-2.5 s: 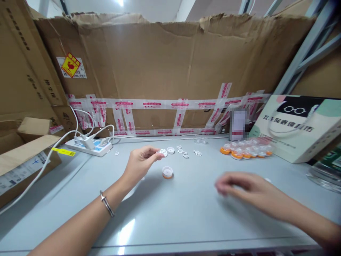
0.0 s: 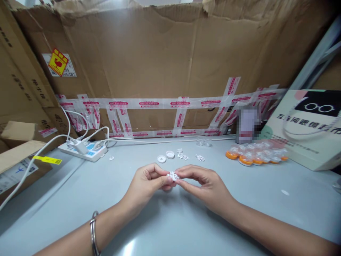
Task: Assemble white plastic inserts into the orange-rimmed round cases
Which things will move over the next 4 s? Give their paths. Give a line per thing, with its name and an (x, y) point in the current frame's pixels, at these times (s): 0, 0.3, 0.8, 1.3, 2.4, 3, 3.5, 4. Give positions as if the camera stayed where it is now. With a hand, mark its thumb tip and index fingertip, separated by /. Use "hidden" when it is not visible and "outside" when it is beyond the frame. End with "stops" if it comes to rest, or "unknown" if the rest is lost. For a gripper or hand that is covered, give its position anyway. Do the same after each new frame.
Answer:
white lattice insert with stem: (172, 176) (173, 180) (175, 184) (177, 181) (168, 167) (168, 169) (169, 171) (172, 177)
small white lattice basket piece: (175, 177) (176, 182) (179, 185) (181, 182) (190, 176) (192, 174) (191, 171) (175, 178)
left hand: (175, 178)/(166, 179) (177, 181)/(168, 182) (179, 189)/(174, 187) (178, 183)/(175, 184) (164, 170)/(162, 172) (165, 171)/(163, 172) (166, 173)/(165, 174) (173, 178)/(171, 179)
right hand: (178, 182)/(175, 180) (179, 186)/(176, 187) (173, 191)/(179, 188) (185, 182)/(185, 195) (190, 168)/(187, 166) (191, 177)/(190, 175) (194, 173)/(190, 174) (182, 182)/(174, 182)

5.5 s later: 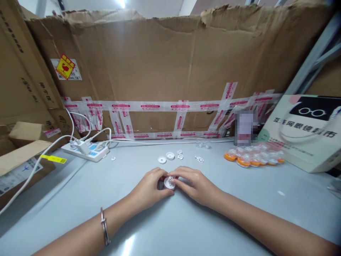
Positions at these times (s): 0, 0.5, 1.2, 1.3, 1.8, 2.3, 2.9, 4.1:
orange-rimmed round case base: (169, 183) (169, 183) (169, 184) (169, 184) (167, 184) (168, 177) stops
white lattice insert with stem: (170, 180) (170, 179) (169, 180) (169, 182) (168, 182) (169, 171) (169, 173) (170, 173)
small white lattice basket piece: (172, 180) (171, 179) (170, 180) (170, 182) (169, 182) (169, 169) hidden hidden
white round cap with raised rim: (170, 155) (170, 155) (170, 155) (170, 155) (169, 155) (175, 160) (171, 165) (176, 170)
left hand: (173, 190)/(172, 183) (173, 192)/(171, 186) (172, 193)/(172, 183) (171, 194)/(171, 183) (171, 195)/(170, 184) (175, 184)/(173, 176) stops
right hand: (173, 180)/(165, 179) (171, 181)/(164, 182) (174, 178)/(168, 161) (178, 165)/(174, 157) (170, 159)/(162, 154) (178, 159)/(180, 157) (174, 169)/(174, 161) (205, 144)/(204, 140)

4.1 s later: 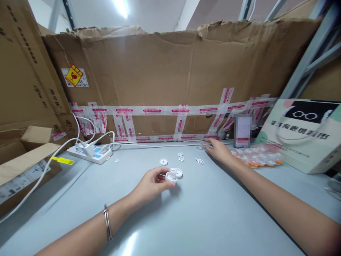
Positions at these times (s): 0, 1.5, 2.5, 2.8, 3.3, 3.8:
orange-rimmed round case base: (171, 178) (172, 179) (170, 173) (173, 186) (175, 185) (176, 182)
white lattice insert with stem: (172, 174) (173, 174) (177, 169) (179, 183) (180, 181) (183, 177)
clear plastic dome cover: (208, 146) (175, 172) (180, 169) (182, 182) (183, 179) (185, 176)
left hand: (176, 185)/(176, 175) (177, 184)/(178, 176) (176, 179)/(180, 169) (180, 189)/(186, 188) (184, 197)/(175, 185) (180, 185)/(176, 179)
right hand: (206, 146)/(204, 142) (179, 175)/(169, 169) (178, 174)/(173, 169) (183, 188)/(174, 183) (175, 184)/(181, 184) (175, 178)/(183, 178)

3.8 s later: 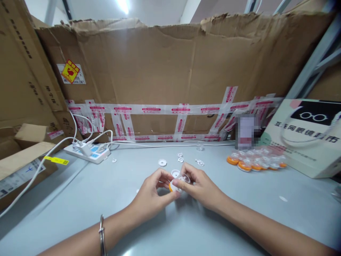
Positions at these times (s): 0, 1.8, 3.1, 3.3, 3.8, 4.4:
orange-rimmed round case base: (174, 186) hidden (220, 162) stops
small white gear: (114, 160) (114, 160) (114, 160) (112, 160) (147, 166) (169, 195)
tiny white plastic piece: (138, 191) (140, 191) (152, 188) (152, 188) (152, 188) hidden
left hand: (178, 190)/(174, 183) (138, 193)/(137, 190) (142, 169)/(141, 169) (115, 158)/(114, 157) (145, 166)/(145, 169) (163, 173)/(167, 169)

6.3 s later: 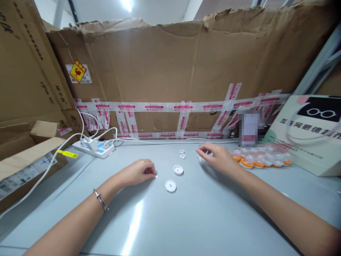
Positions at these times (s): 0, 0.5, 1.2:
left hand: (155, 177)/(155, 177) (156, 175)/(157, 177) (151, 170)/(153, 171)

